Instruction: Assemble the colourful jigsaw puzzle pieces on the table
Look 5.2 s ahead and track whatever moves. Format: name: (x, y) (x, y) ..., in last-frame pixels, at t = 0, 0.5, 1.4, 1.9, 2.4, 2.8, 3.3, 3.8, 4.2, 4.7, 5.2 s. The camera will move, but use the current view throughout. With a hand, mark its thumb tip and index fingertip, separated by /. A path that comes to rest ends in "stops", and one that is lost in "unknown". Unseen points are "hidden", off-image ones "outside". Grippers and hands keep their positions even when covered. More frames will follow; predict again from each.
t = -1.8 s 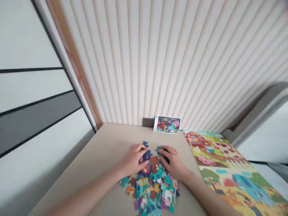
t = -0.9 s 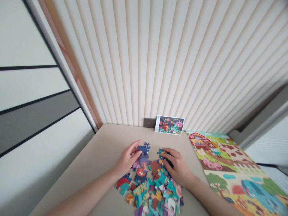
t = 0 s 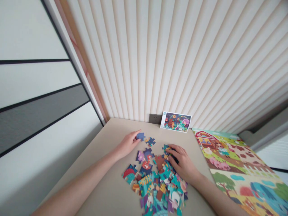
navy and yellow puzzle piece: (150, 142) (150, 142) (159, 142) stops
teal and yellow corner puzzle piece: (146, 182) (146, 182) (146, 182) (146, 182) (146, 182) (146, 182) (146, 182) (146, 179) (146, 176) (146, 173) (152, 168)
left hand: (140, 140)/(142, 131) (139, 139)/(140, 136) (139, 139)/(144, 137) (138, 140)/(142, 139) (139, 139)/(142, 139) (138, 140)/(142, 139) (142, 164)/(145, 154) (145, 199)/(150, 177) (142, 192)/(145, 173) (145, 179)/(149, 168) (143, 170)/(143, 159)
right hand: (171, 157)/(165, 151) (170, 156)/(166, 150) (162, 147)/(157, 141) (179, 147)/(177, 138) (181, 155)/(176, 146) (180, 153)/(179, 146) (168, 160)/(165, 151) (163, 173)/(158, 166) (170, 213)/(159, 169) (152, 184)/(148, 168) (154, 180)/(153, 161)

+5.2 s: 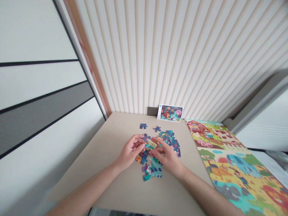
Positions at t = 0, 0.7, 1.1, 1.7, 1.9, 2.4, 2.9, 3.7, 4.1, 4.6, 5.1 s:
teal and yellow corner puzzle piece: (151, 145) (174, 170) (187, 183) (190, 189) stops
small bunch of colourful puzzle pieces: hidden hidden hidden hidden hidden hidden hidden hidden hidden (145, 171) (138, 168)
left hand: (144, 145)/(144, 139) (145, 152)/(149, 153) (145, 152)/(148, 152) (144, 152)/(147, 152) (144, 157)/(148, 153) (147, 181)/(149, 168) (138, 176)/(142, 170) (144, 179)/(146, 165) (140, 174)/(141, 168) (145, 177)/(145, 160) (141, 175)/(144, 165)
right hand: (152, 151)/(152, 140) (177, 174)/(173, 160) (193, 189)/(191, 174) (191, 199)/(189, 184) (191, 193)/(192, 173) (162, 160)/(159, 145) (163, 162)/(161, 150) (165, 163)/(161, 154) (168, 167)/(164, 155) (158, 170)/(155, 155) (174, 160)/(168, 150)

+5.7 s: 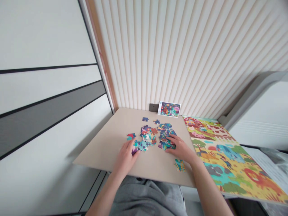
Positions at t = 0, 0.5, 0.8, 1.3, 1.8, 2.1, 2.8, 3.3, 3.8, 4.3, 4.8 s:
small bunch of colourful puzzle pieces: (135, 148) (123, 136) (125, 137) (125, 136) (123, 136) (119, 135) stops
left hand: (138, 150)/(136, 138) (126, 137)/(126, 128) (126, 140)/(127, 129) (125, 138)/(125, 128) (125, 138)/(125, 130) (134, 150)/(139, 142) (130, 143)/(131, 132) (130, 144)/(134, 137) stops
right hand: (168, 150)/(166, 138) (169, 143)/(168, 135) (169, 142)/(167, 133) (163, 150)/(161, 140) (165, 147)/(161, 139) (165, 142)/(163, 135) (136, 139)/(132, 131) (163, 128)/(161, 124) (172, 130)/(174, 125) (182, 126)/(182, 124) (173, 142)/(171, 133)

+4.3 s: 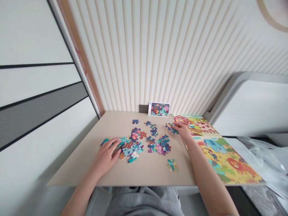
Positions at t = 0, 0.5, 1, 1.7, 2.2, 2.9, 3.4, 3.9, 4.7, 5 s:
left hand: (119, 150)/(122, 141) (119, 150)/(122, 141) (119, 150)/(122, 141) (120, 150)/(122, 142) (119, 150)/(122, 141) (119, 150)/(121, 142) (125, 156)/(129, 145) (125, 156)/(130, 149) (123, 152)/(126, 148) (125, 155)/(127, 147)
right hand: (172, 125)/(172, 123) (164, 142)/(163, 133) (167, 141)/(168, 139) (171, 131)/(169, 131) (166, 131)/(164, 127) (163, 135)/(161, 130) (163, 153)/(159, 143) (159, 151)/(156, 142) (135, 153)/(131, 145) (144, 153)/(138, 145)

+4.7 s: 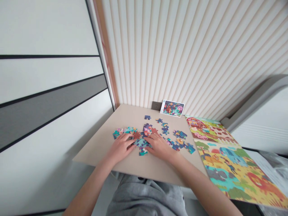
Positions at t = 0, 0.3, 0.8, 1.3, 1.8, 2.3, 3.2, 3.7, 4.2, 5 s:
turquoise leaf-patterned puzzle piece: hidden hidden hidden (151, 144) (152, 163) (141, 163) stops
left hand: (135, 145)/(137, 141) (137, 147)/(139, 140) (137, 153)/(139, 147) (137, 153)/(141, 139) (138, 158)/(146, 154) (134, 147)/(136, 149) (134, 144)/(137, 137) (147, 147)/(151, 137) (142, 138)/(146, 132) (156, 143)/(163, 134)
right hand: (146, 148)/(143, 139) (155, 149)/(150, 141) (141, 156)/(139, 145) (154, 151)/(151, 138) (158, 172)/(151, 163) (159, 158)/(155, 151) (151, 151)/(148, 146) (163, 151)/(163, 140) (162, 140)/(158, 132) (181, 139)/(178, 131)

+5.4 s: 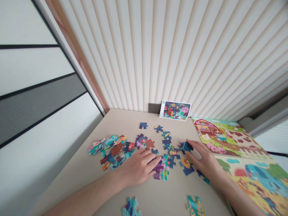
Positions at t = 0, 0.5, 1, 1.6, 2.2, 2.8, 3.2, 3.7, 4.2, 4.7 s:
dark teal-blue corner puzzle piece: (187, 146) (184, 148) (184, 149) (194, 146) (194, 145) (197, 147) (184, 133) (184, 133) (184, 135) (184, 135)
left hand: (156, 172)/(162, 159) (154, 166)/(160, 154) (154, 167)/(161, 157) (153, 167)/(160, 157) (154, 167)/(161, 158) (154, 167)/(161, 157) (154, 167)/(161, 157) (154, 168)/(162, 158) (154, 160)/(158, 150) (145, 149)/(146, 142)
right hand: (188, 152)/(186, 140) (191, 150)/(186, 144) (187, 159)/(181, 146) (200, 144)/(198, 143) (201, 144)/(199, 144) (201, 143)/(198, 141) (187, 130)/(185, 128) (185, 137)/(181, 132) (188, 157)/(183, 147) (183, 156)/(179, 147)

